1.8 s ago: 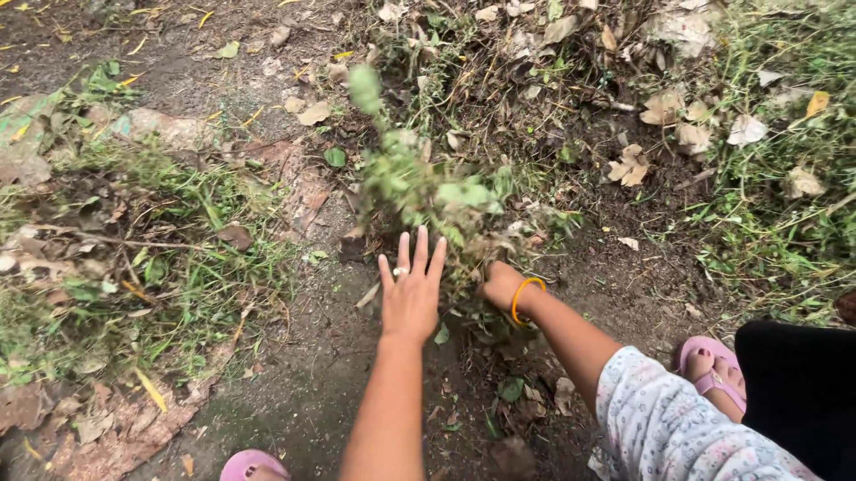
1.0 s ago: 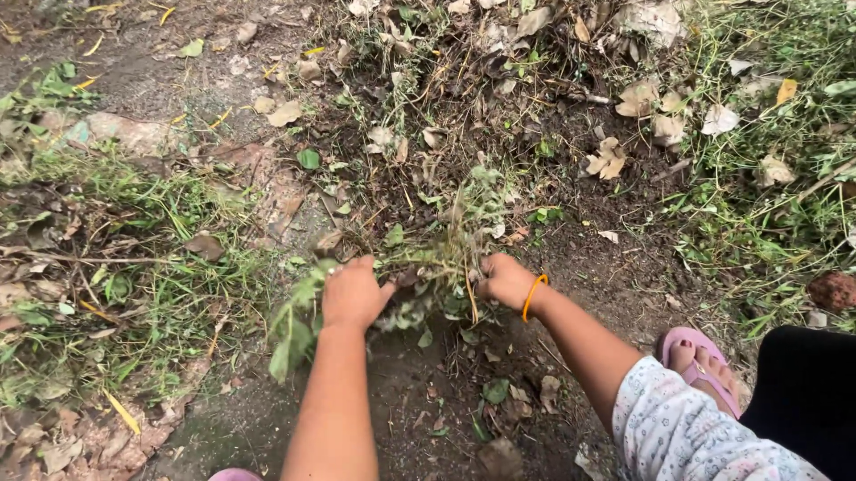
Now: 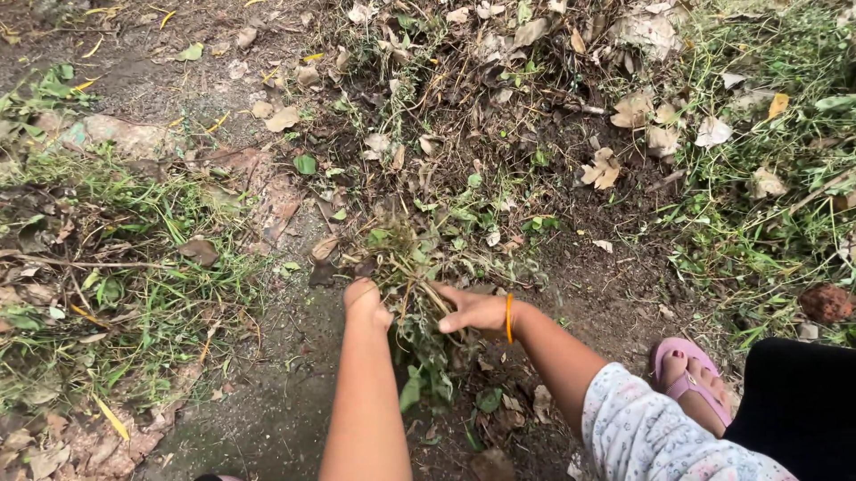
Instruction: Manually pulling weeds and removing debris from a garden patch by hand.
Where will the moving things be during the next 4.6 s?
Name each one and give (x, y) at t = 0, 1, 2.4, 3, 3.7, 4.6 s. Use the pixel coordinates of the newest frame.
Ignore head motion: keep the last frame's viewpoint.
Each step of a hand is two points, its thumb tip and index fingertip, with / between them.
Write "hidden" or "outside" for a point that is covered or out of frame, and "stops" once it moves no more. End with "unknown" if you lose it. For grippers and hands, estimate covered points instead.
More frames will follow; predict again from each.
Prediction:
bunch of leafy green weeds: (415, 294) (402, 323) (367, 338) (344, 335) (264, 361) outside
left hand: (372, 280)/(378, 275) (356, 304)/(359, 299) (358, 341)/(336, 341) (344, 335)/(324, 326) (259, 345)/(248, 340) (52, 208)/outside
right hand: (440, 329)/(434, 278) (412, 351)/(419, 318) (440, 282)/(429, 274) (444, 284)/(433, 258) (320, 387)/(323, 319) (21, 177)/(85, 154)

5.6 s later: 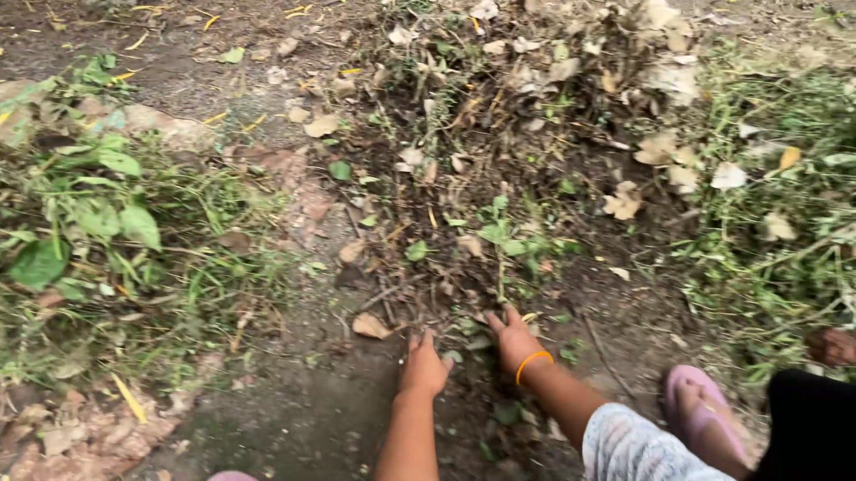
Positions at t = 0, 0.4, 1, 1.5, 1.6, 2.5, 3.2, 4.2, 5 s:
handful of small green weeds: (506, 254) (470, 276) (454, 309) (435, 315) (428, 323) (457, 319) (446, 319) (458, 358) (445, 330)
left hand: (449, 359)/(424, 326) (451, 367)/(461, 322) (446, 352)/(439, 360) (420, 333)/(405, 334) (419, 334)/(401, 331) (437, 336)/(435, 331) (447, 333)/(436, 312) (444, 337)/(434, 323) (439, 335)/(436, 331)
right hand: (508, 351)/(489, 314) (493, 378)/(476, 368) (481, 337)/(466, 323) (437, 349)/(421, 313) (436, 350)/(424, 315) (462, 319)/(461, 316) (447, 328)/(442, 313) (506, 297)/(503, 254) (451, 334)/(449, 307)

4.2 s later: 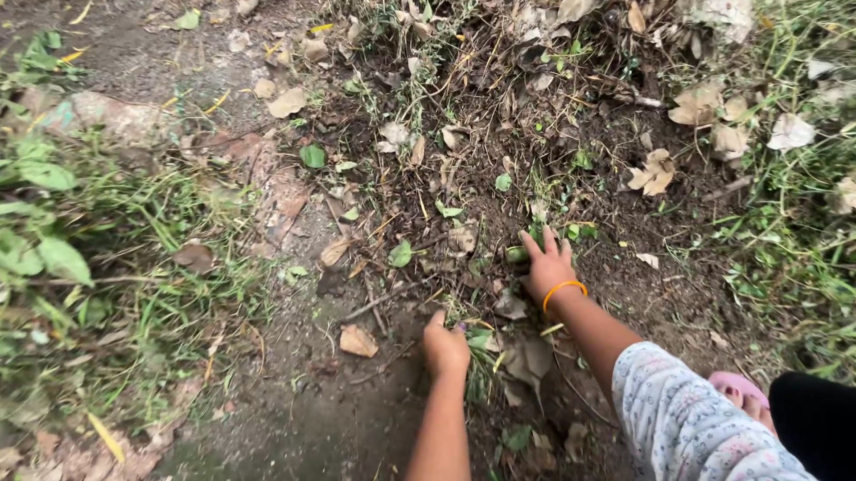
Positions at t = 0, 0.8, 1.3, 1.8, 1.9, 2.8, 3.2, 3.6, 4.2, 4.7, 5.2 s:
handful of small green weeds: (475, 350) (459, 322) (427, 306) (402, 329) (397, 332) (45, 201) hidden hidden hidden hidden hidden
left hand: (459, 327)/(448, 312) (453, 327)/(450, 322) (416, 302)/(404, 281) (379, 319)/(384, 316) (362, 324)/(368, 332) outside (133, 230)/(70, 265) (443, 352)/(411, 319) (380, 359)/(336, 344) (390, 324)/(340, 304) (461, 348)/(418, 311)
right hand: (528, 282)/(523, 233) (465, 327)/(462, 298) (430, 340)/(431, 269) (398, 329)/(402, 302) (391, 322)/(397, 300) (62, 195)/(120, 171) (252, 270)/(260, 237) (488, 379)/(463, 347) (552, 312)/(589, 292) (480, 306)/(492, 267) (476, 323)/(498, 277)

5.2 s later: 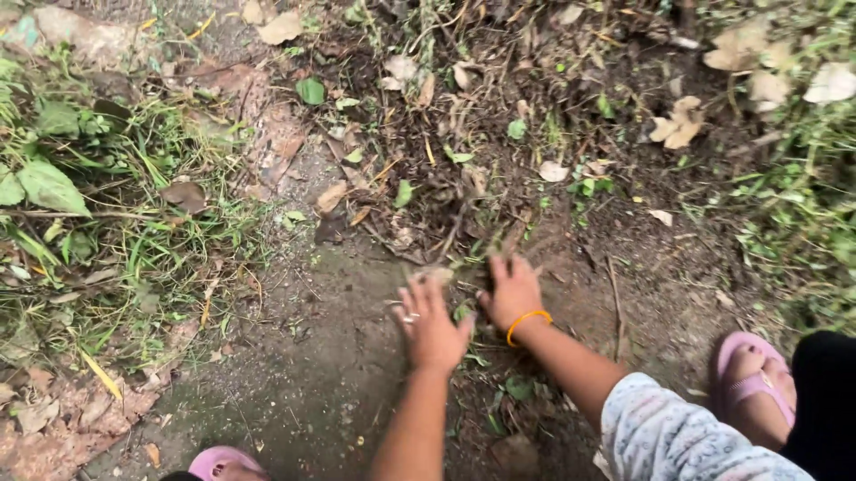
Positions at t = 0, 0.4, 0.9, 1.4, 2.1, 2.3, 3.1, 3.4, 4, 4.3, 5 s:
handful of green scraps and dry leaves: (471, 318) (471, 318) (514, 319) (509, 339) (505, 326) (497, 315) (494, 280) (479, 274) (398, 264) (53, 59) (61, 152)
left hand: (467, 314)/(424, 275) (495, 340)/(452, 297) (507, 323)/(462, 288) (501, 329)/(480, 287) (491, 336)/(455, 300) (487, 321)/(480, 308) (481, 287)/(487, 289) (475, 288)/(477, 274) (382, 280)/(385, 272) outside (358, 265)/(339, 250)
right hand: (481, 289)/(506, 245) (559, 290)/(565, 262) (537, 288)/(520, 268) (522, 284)/(504, 263) (519, 320)/(539, 283) (516, 331)/(515, 293) (506, 305)/(500, 283) (483, 301)/(476, 285) (406, 280)/(400, 277) (79, 46)/(108, 9) (473, 355)/(444, 308)

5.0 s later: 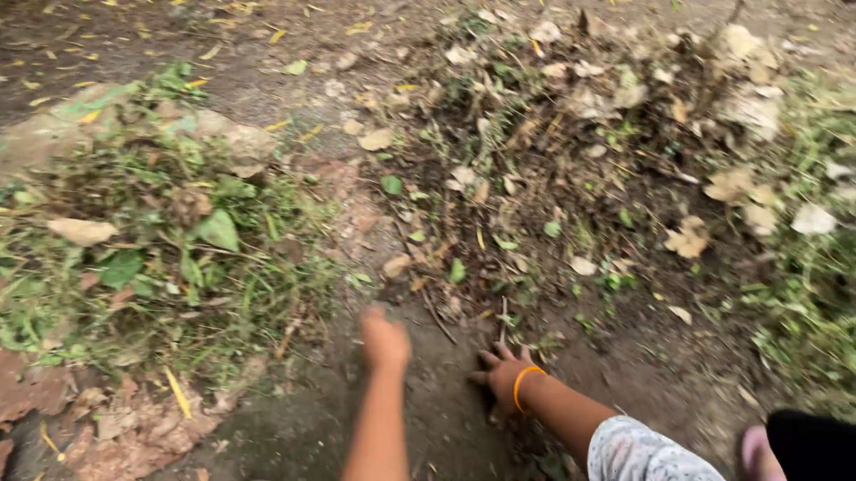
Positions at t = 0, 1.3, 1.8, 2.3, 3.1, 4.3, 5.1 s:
handful of dry leaves and twigs: hidden (549, 391) (536, 377) (524, 364) (503, 354) (491, 356) (489, 350)
left hand: (394, 321)/(379, 306) (548, 437)/(526, 373) (506, 398)/(509, 375) (515, 404)/(495, 339) (470, 380)/(460, 364) (491, 408)/(481, 380) (492, 360)/(494, 358)
right hand: (495, 417)/(468, 370) (594, 444)/(566, 370) (545, 399)/(542, 374) (543, 408)/(545, 333) (536, 374)/(537, 360) (516, 368)/(512, 340) (502, 368)/(501, 350)

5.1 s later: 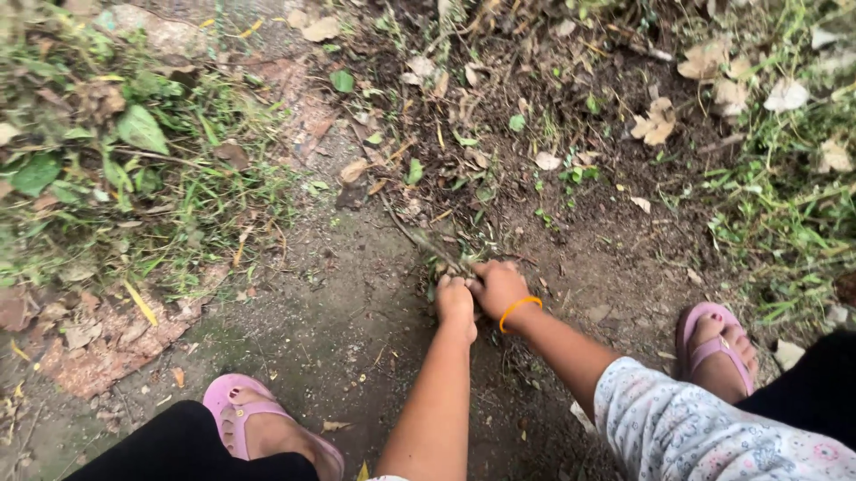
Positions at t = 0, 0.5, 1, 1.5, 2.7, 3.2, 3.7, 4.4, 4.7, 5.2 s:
handful of dry leaves and twigs: (457, 267) (434, 281) (272, 173) (27, 77) hidden hidden hidden hidden hidden hidden
small clump of leaf litter: hidden hidden hidden hidden (510, 267) (500, 289) (519, 307) (506, 335) (501, 335) (476, 330)
left hand: (460, 276)/(463, 275) (418, 269)/(432, 277) (229, 175)/(244, 181) (202, 178)/(216, 183) (456, 301)/(448, 279) (491, 314)/(483, 279) (499, 337)/(486, 321) (474, 326)/(461, 323) (482, 326)/(469, 328) (472, 350)/(446, 313)
right hand: (469, 284)/(468, 266) (435, 295)/(432, 276) (269, 161)/(259, 146) (307, 196)/(315, 161) (528, 277)/(533, 265) (520, 320)/(500, 261) (545, 306)/(532, 295) (517, 324)/(539, 275) (504, 351)/(517, 304) (487, 366)/(508, 296)

